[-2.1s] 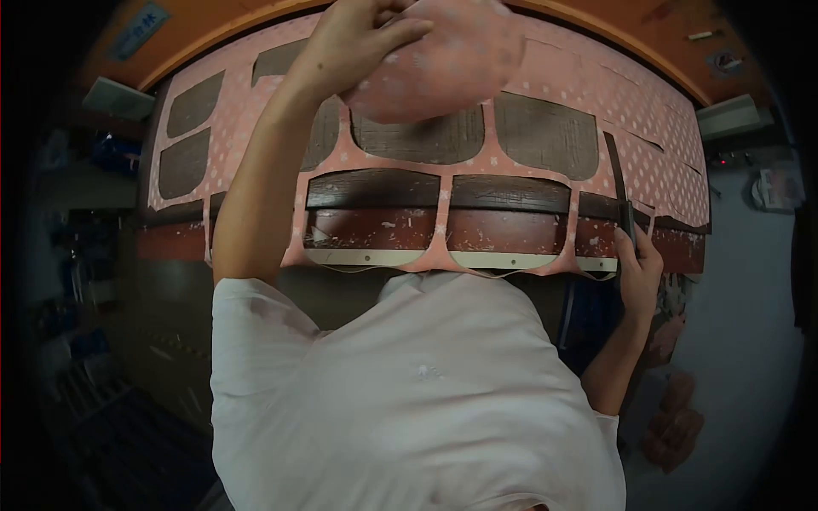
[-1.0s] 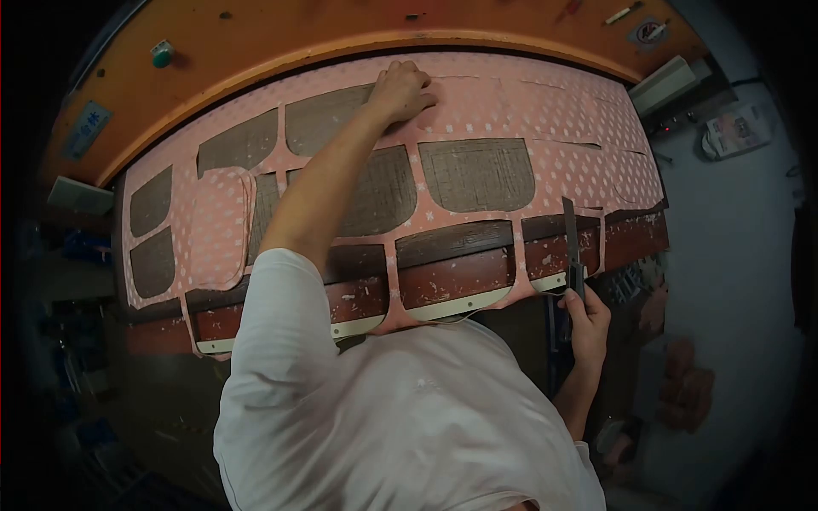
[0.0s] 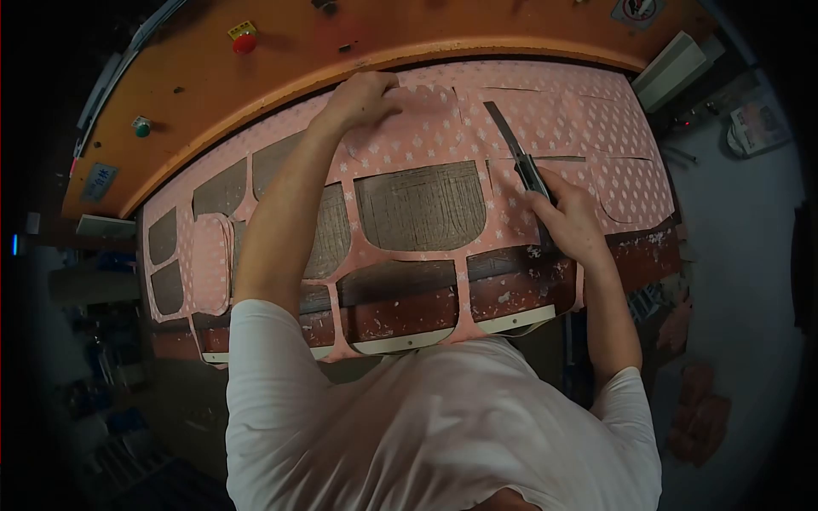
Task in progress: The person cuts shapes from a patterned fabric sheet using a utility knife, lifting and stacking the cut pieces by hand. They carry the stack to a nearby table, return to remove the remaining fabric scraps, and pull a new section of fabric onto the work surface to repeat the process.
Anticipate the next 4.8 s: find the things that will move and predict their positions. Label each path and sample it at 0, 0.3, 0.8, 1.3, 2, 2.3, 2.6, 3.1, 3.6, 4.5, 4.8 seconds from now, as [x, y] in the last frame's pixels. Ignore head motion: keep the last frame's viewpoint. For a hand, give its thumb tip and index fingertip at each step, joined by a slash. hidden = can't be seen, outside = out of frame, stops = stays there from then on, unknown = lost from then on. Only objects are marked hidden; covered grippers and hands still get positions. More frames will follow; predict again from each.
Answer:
utility knife: [525, 169] [515, 125] [506, 111] [496, 125] [462, 188] [437, 207] [440, 253] [343, 178] [351, 190] [417, 202] [409, 206]
pink patterned fabric piece: [406, 125] [417, 129] [421, 121] [422, 114] [397, 121] [386, 119] [378, 127] [382, 124] [378, 134] [365, 128] [361, 128]
left hand: [398, 108]/[390, 92] [418, 110]/[406, 102] [421, 97]/[409, 91] [420, 90]/[409, 84] [405, 98]/[405, 89] [396, 94]/[397, 83] [365, 118]/[365, 106] [385, 106]/[378, 94] [385, 114]/[382, 104] [359, 119]/[383, 86] [353, 119]/[377, 86]
right hand: [536, 195]/[534, 175] [525, 141]/[518, 127] [521, 124]/[520, 123] [505, 133]/[517, 136] [458, 177]/[455, 192] [442, 208]/[438, 218] [444, 268]/[437, 266] [352, 208]/[364, 196] [362, 210]/[369, 208] [424, 199]/[415, 210] [413, 202]/[406, 213]

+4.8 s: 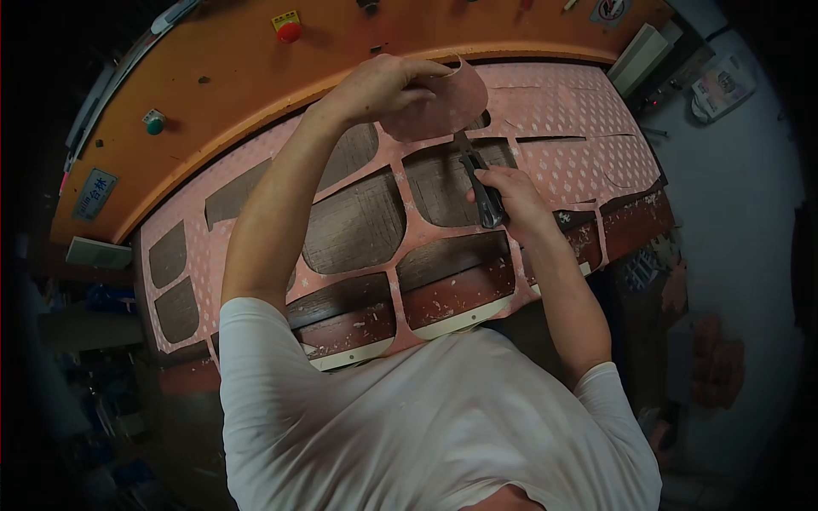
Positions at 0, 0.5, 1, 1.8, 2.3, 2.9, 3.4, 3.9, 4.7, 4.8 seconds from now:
utility knife: [477, 174] [459, 184] [412, 196] [415, 218] [448, 221] [477, 216] [601, 182] [618, 165] [644, 181] [644, 187]
stack of pink fabric pieces: [233, 268] [233, 268] [233, 268] [233, 268] [238, 272] [226, 263] [435, 155] [478, 162] [478, 155] [478, 155]
pink patterned fabric piece: [436, 103] [439, 105] [426, 95] [236, 271] hidden hidden hidden hidden hidden hidden
pink patterned fabric piece: [556, 170] [556, 170] [556, 170] [556, 170] [556, 170] [556, 170] [556, 170] [556, 170] [574, 167] [592, 164]
left hand: [426, 96]/[447, 70] [428, 96]/[449, 70] [416, 88]/[433, 56] [222, 291]/[202, 282] [234, 281]/[213, 284] [220, 259]/[203, 248] [426, 145]/[389, 134] [520, 174]/[513, 170] [578, 152]/[566, 140] [598, 146]/[589, 137]
right hand: [481, 169]/[473, 181] [462, 178]/[455, 190] [424, 199]/[414, 207] [424, 225]/[414, 225] [457, 232]/[446, 229] [486, 229]/[475, 228] [609, 195]/[595, 184] [627, 174]/[614, 169] [651, 194]/[641, 190] [650, 198]/[640, 193]

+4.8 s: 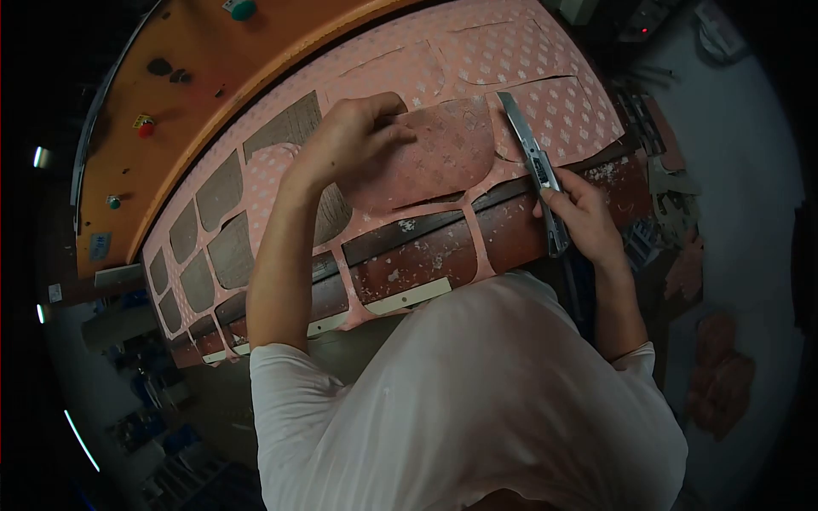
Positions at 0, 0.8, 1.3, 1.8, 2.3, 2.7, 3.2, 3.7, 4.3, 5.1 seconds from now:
utility knife: [539, 170] [507, 244] [521, 183] [506, 175] [543, 168] [521, 119] [471, 57] [459, 46] [446, 61] [452, 116]
pink patterned fabric piece: [426, 153] [417, 171] [278, 203] [275, 204] hidden hidden hidden hidden hidden hidden
left hand: [406, 133]/[396, 122] [393, 154]/[384, 140] [258, 218]/[250, 219] [253, 196]/[237, 190] [370, 81]/[352, 62] [365, 66]/[352, 64] [403, 53]/[387, 51] [399, 47]/[389, 50] [394, 39]/[385, 44] [383, 32]/[374, 33]
right hand: [546, 191]/[535, 180] [516, 249]/[506, 259] [537, 196]/[516, 189] [520, 188]/[501, 179] [552, 188]/[537, 178] [529, 139]/[519, 127] [482, 69]/[478, 68] [475, 57]/[480, 53] [461, 69]/[475, 66] [454, 113]/[447, 123]

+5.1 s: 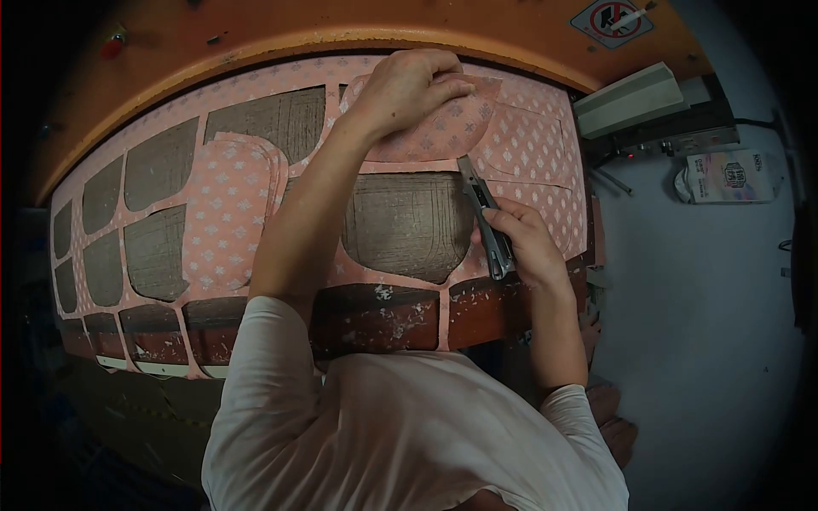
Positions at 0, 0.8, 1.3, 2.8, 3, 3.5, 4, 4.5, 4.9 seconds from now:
utility knife: [483, 211] [505, 260] [437, 238] [328, 173] [329, 172] [355, 201] [382, 242] [508, 301] [504, 222]
pink patterned fabric piece: [428, 123] [409, 123] [399, 125] [388, 129] [391, 129] [392, 135] [398, 139] [439, 133] [477, 135]
left hand: [467, 89]/[451, 79] [433, 91]/[423, 75] [402, 89]/[391, 83] [412, 96]/[409, 84] [416, 96]/[415, 85] [421, 109]/[437, 92] [414, 112]/[440, 84] [452, 112]/[466, 86] [456, 117]/[483, 82]
right hand: [488, 211]/[472, 214] [517, 282]/[502, 265] [453, 271]/[449, 249] [324, 203]/[345, 197] [326, 210]/[347, 204] [363, 235]/[374, 204] [396, 272]/[400, 245] [508, 319]/[495, 311] [508, 228]/[487, 225]

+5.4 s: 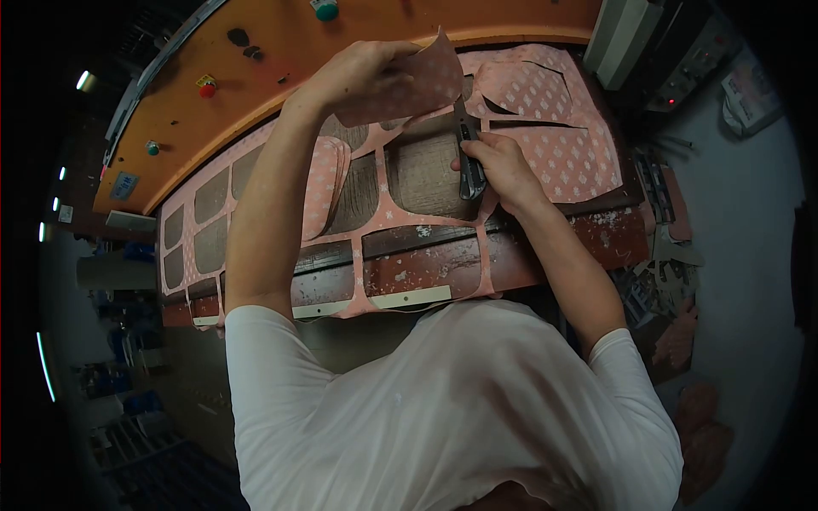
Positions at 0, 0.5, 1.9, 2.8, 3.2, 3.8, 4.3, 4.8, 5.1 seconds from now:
utility knife: [468, 143] [466, 141] [445, 156] [412, 193] [489, 207] [555, 212] [655, 180] [649, 158] [645, 152]
pink patterned fabric piece: [409, 82] [396, 76] [374, 85] [293, 91] [312, 187] hidden hidden hidden hidden
left hand: [405, 79]/[418, 52] [388, 75]/[398, 47] [372, 79]/[373, 52] [270, 63]/[266, 41] [293, 193]/[279, 176] [309, 181]/[302, 173] [548, 162]/[539, 138] [555, 160]/[538, 125] [553, 158]/[533, 123]
right hand: [464, 143]/[457, 150] [465, 144]/[457, 153] [443, 153]/[436, 163] [416, 200]/[411, 205] [495, 221]/[484, 213] [558, 228]/[547, 216] [647, 187]/[639, 185] [645, 162]/[633, 161] [643, 161]/[630, 162]

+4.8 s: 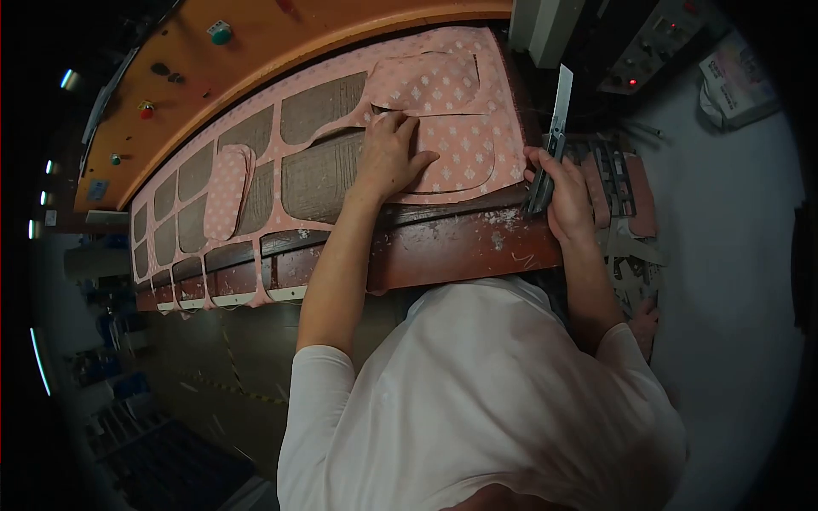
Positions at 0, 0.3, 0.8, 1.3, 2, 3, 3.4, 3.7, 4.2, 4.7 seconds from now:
utility knife: [553, 147] [542, 139] [563, 153] [513, 131] [512, 161] [558, 170] [586, 168] [532, 86] [453, 39] [494, 34]
pink patterned fabric piece: [445, 153] [443, 154] [438, 150] [439, 159] [443, 168] [297, 166] stops
left hand: [431, 155]/[414, 119] [431, 153]/[410, 116] [447, 132]/[435, 115] [446, 144]/[432, 130] [450, 157]/[441, 140] [410, 86]/[395, 66] [414, 71]/[400, 60] [412, 64]/[399, 61] [409, 66]/[400, 65] [400, 58]/[389, 59]
right hand: [546, 152]/[532, 150] [535, 152]/[521, 153] [556, 167]/[545, 173] [522, 147]/[529, 150] [522, 174]/[525, 172] [559, 185]/[547, 182] [588, 185]/[576, 186] [540, 101]/[535, 94] [472, 37]/[466, 32] [506, 33]/[498, 28]

